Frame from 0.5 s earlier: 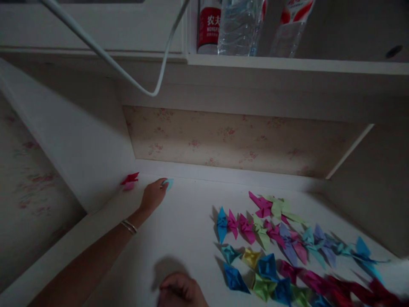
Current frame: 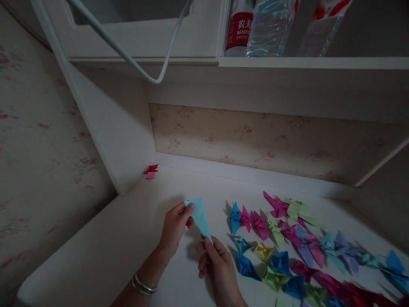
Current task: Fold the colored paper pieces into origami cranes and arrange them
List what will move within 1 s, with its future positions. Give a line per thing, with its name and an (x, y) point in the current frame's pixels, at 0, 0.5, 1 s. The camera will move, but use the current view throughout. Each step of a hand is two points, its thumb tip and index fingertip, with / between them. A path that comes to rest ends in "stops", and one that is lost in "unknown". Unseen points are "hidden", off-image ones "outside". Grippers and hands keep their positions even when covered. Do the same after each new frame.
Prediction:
left hand: (194, 205)/(194, 215) (208, 221)/(205, 229) (208, 223)/(206, 230)

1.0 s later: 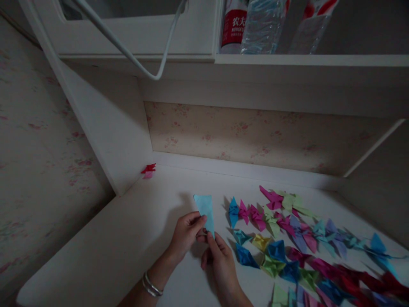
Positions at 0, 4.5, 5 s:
small pink origami piece: (148, 175) (173, 184) (217, 223)
left hand: (208, 217)/(207, 224) (172, 187)/(173, 180) (215, 228)/(221, 227)

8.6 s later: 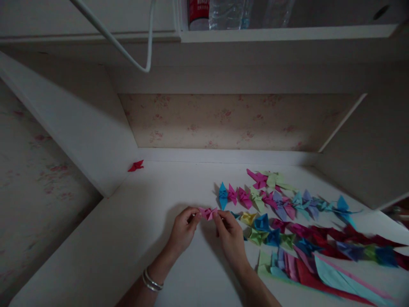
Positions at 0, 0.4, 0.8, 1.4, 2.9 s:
small pink origami piece: (208, 213) (246, 217) (241, 222) (208, 219) (217, 224)
left hand: (201, 214)/(203, 216) (207, 219)/(208, 222) (203, 217)/(205, 220) (195, 211)/(198, 213) (209, 222)/(213, 222)
right hand: (217, 215)/(213, 216) (257, 221)/(255, 218) (252, 224)/(249, 223) (220, 216)/(219, 219) (212, 285)/(208, 286)

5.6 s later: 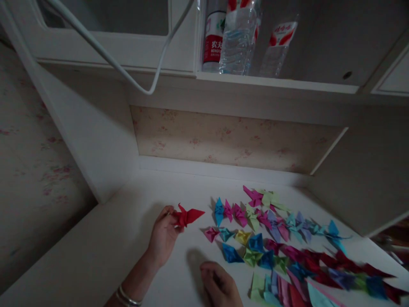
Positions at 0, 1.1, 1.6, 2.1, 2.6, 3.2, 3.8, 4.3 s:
red origami crane: (187, 217) (215, 232) (214, 234) (213, 236) (216, 241) (234, 241) (207, 206) (210, 211)
left hand: (179, 217)/(173, 214) (211, 237)/(211, 238) (209, 237)/(212, 239) (209, 237)/(211, 242) (211, 240)/(210, 247) (198, 229)/(198, 234) (215, 269)/(217, 267) (215, 272)/(217, 268)

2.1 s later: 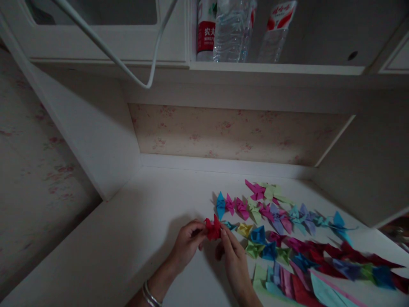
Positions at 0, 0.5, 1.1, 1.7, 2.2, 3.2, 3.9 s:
red origami crane: (213, 229) (215, 234) (234, 233) (208, 200) (211, 205) stops
left hand: (209, 229)/(211, 235) (211, 232)/(211, 239) (198, 222)/(198, 227) (215, 261)/(218, 259) (215, 263)/(218, 259) (218, 277)/(224, 281) (216, 274)/(227, 275)
right hand: (222, 232)/(215, 227) (222, 234)/(218, 232) (244, 234)/(240, 240) (216, 197)/(213, 200) (220, 200)/(216, 197) (218, 271)/(221, 286) (218, 271)/(222, 287)

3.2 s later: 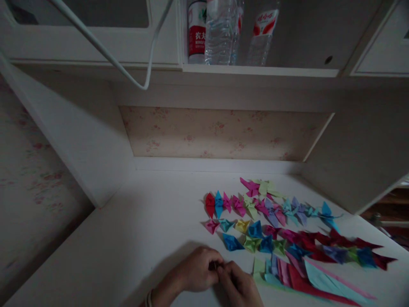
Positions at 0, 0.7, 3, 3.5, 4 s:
light blue folded paper: (327, 281) (327, 281) (316, 278) hidden hidden
small pink origami piece: (212, 225) (212, 225) (212, 225) (212, 225) (202, 218)
bunch of multicolored origami boats: (272, 240) (272, 240) (278, 240) (255, 236) (227, 228)
stack of colored folded papers: (285, 272) (285, 272) (286, 272) (285, 276) (249, 279)
left hand: (219, 274)/(225, 277) (216, 271)/(228, 271) outside/(260, 262) outside/(297, 286) (247, 293)/(245, 276)
right hand: (219, 268)/(222, 283) (219, 269)/(223, 284) (336, 239)/(332, 237) (287, 233)/(283, 226) (242, 231)/(241, 223)

